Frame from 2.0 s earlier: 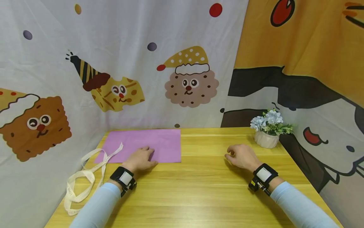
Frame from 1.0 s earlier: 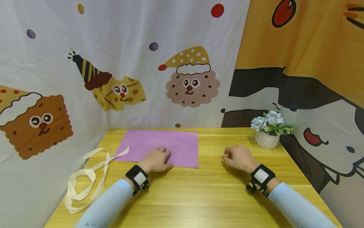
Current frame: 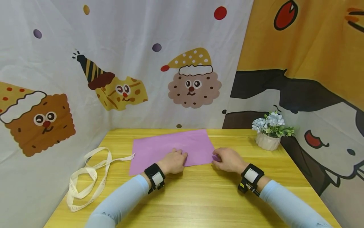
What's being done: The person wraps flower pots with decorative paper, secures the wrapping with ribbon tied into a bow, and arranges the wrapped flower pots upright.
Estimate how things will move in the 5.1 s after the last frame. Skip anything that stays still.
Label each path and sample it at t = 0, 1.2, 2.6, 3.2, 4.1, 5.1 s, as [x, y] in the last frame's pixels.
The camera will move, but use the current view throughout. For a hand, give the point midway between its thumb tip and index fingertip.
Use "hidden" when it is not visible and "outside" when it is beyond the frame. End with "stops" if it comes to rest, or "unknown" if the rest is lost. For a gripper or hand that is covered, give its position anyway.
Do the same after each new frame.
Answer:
purple and pink wrapping paper: [172, 150] [174, 159] [178, 164] [180, 168] stops
left hand: [186, 161] [192, 170] [197, 168] [197, 166] [193, 163] [197, 162]
right hand: [215, 160] [213, 154] [212, 160] [210, 160] [199, 162] [197, 160]

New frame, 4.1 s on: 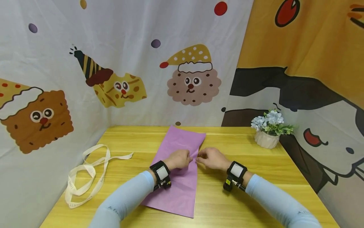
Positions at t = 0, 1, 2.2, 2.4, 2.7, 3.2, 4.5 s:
purple and pink wrapping paper: [178, 165] [179, 166] [182, 168] [179, 166] [176, 163] [185, 162] [190, 164]
left hand: [192, 161] [196, 160] [173, 141] [166, 137] [156, 134] [151, 143] [148, 157]
right hand: [198, 160] [196, 158] [201, 157] [205, 154] [211, 151] [224, 147] [234, 158]

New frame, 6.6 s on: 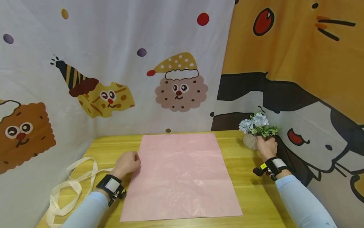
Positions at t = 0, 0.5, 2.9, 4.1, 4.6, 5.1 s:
white pot with blue flowers: [256, 131] [255, 131] [237, 130] [199, 147] [193, 153] hidden
right hand: [267, 138] [269, 140] [243, 135] [203, 146] [197, 150] unknown

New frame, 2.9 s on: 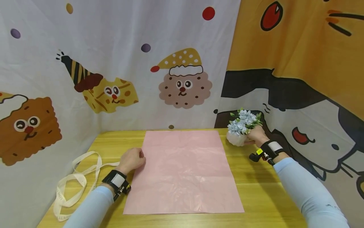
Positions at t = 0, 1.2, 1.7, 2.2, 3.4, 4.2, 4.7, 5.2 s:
white pot with blue flowers: [241, 128] [202, 144] [196, 150] hidden [197, 151] [202, 149] stops
left hand: [144, 159] [144, 159] [144, 159] [145, 159] [193, 158] [198, 160] [197, 154] [194, 153]
right hand: [246, 133] [206, 143] [200, 147] unknown

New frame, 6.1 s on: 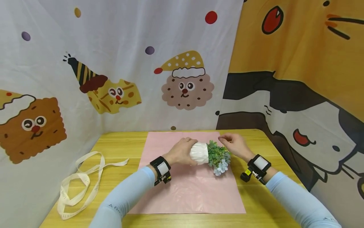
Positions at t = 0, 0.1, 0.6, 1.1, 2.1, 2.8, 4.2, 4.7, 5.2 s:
purple and pink wrapping paper: [185, 169] [185, 169] [185, 169] [185, 169] [185, 168] [184, 166] [211, 162] [212, 165] [211, 165]
white pot with blue flowers: [209, 155] [209, 155] [201, 152] [201, 154] [200, 154] [200, 154] hidden hidden hidden
left hand: [199, 153] [199, 154] [194, 152] [152, 160] [149, 160] [154, 146] [209, 145] stops
right hand: [221, 139] [217, 140] [197, 152] stops

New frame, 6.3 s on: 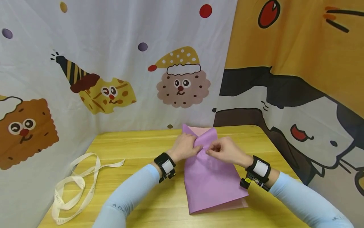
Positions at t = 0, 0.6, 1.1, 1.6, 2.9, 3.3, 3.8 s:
purple and pink wrapping paper: [210, 166] [208, 161] [201, 153] [195, 151] [196, 148] stops
left hand: [201, 146] [198, 145] [192, 146] [189, 150] [166, 148] [162, 150] [161, 147]
right hand: [210, 154] [202, 160] [205, 159] [205, 159] [193, 152] [189, 151] [189, 153]

